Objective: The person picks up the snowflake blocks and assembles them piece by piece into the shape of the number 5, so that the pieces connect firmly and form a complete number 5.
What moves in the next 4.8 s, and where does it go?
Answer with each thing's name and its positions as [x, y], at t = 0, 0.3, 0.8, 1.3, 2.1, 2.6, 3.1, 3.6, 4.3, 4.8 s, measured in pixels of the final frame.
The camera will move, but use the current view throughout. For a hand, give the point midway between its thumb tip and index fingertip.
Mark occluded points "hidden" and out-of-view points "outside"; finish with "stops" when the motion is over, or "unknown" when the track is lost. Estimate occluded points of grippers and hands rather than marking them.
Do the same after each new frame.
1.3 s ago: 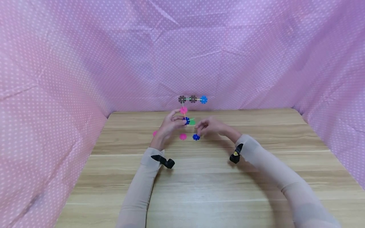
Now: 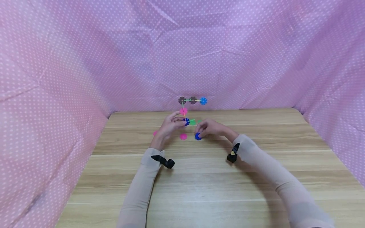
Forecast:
dark blue snowflake block: [198, 136] [199, 131] [200, 120] [199, 120] [197, 121] stops
right hand: [197, 135] [198, 130] [200, 119] [199, 120] [197, 120] stops

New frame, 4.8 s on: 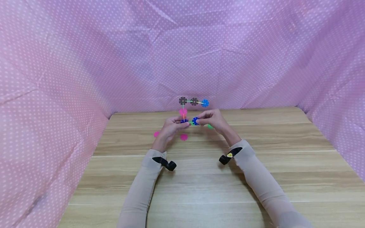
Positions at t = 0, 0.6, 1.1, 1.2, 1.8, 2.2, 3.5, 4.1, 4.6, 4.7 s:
right hand: [196, 120] [195, 119] [194, 117] [195, 117] [195, 118] [195, 120] [222, 129] [222, 129] [218, 127] [217, 125]

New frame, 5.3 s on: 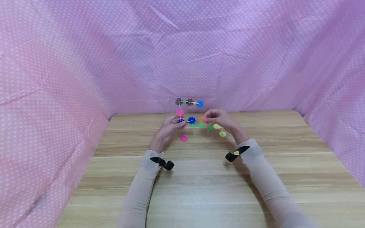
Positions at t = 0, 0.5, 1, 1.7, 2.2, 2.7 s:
orange snowflake block: [204, 120] [198, 119] [198, 118] [197, 118] [196, 120] [193, 122]
right hand: [203, 120] [200, 120] [199, 120] [197, 120] [196, 122] [192, 124]

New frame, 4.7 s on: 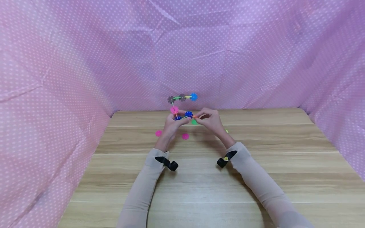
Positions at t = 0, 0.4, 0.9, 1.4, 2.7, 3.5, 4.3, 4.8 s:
multicolored snowflake block chain: [174, 110] [179, 122] [179, 140] [183, 147] stops
dark blue snowflake block: [189, 115] [193, 120] [191, 132] [194, 136] [191, 132] stops
orange snowflake block: [195, 117] [199, 120] [198, 129] [197, 133] [193, 127] stops
yellow snowflake block: [226, 131] [226, 131] [226, 131] [226, 131] [226, 131] [226, 134] [223, 132] [206, 121]
left hand: [187, 116] [178, 112] [177, 114] [193, 134] [190, 130] [190, 132] [189, 130] [190, 128]
right hand: [194, 118] [198, 121] [196, 130] [196, 134] [225, 130] [226, 135] [222, 133] [207, 121]

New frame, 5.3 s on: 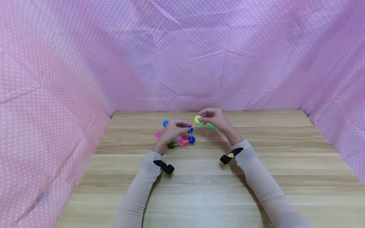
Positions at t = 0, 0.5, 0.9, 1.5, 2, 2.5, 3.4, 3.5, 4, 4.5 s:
multicolored snowflake block chain: [182, 143] [182, 143] [183, 143] [179, 142] [177, 142] [176, 143] [177, 144] [177, 145] [172, 145] [172, 145]
dark blue snowflake block: [190, 130] [191, 130] [191, 130] [188, 132] [187, 131] [186, 131] [186, 133] [185, 134] [180, 132] [179, 131]
orange snowflake block: [193, 125] [192, 125] [192, 125] [191, 125] [190, 125] [189, 125] [190, 127] [188, 127] [183, 126] [181, 125]
yellow snowflake block: [197, 119] [196, 120] [196, 121] [195, 122] [193, 122] [193, 122] [192, 124] [192, 124] [186, 122] [184, 121]
left hand: [190, 128] [190, 127] [192, 126] [190, 127] [189, 127] [189, 127] [189, 127] [189, 127] [182, 125] [180, 124]
right hand: [198, 118] [196, 119] [196, 119] [195, 121] [194, 121] [194, 120] [193, 123] [192, 123] [193, 126] [188, 135]

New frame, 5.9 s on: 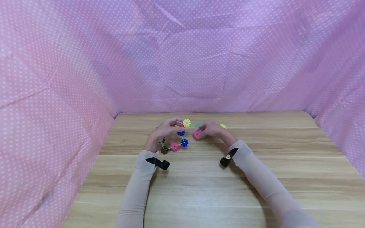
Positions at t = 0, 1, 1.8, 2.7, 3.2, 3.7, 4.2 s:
pink snowflake block: [197, 134] [198, 121] [196, 121] [196, 122] [195, 124] stops
right hand: [194, 137] [197, 121] [196, 121] [194, 123] [193, 124] stops

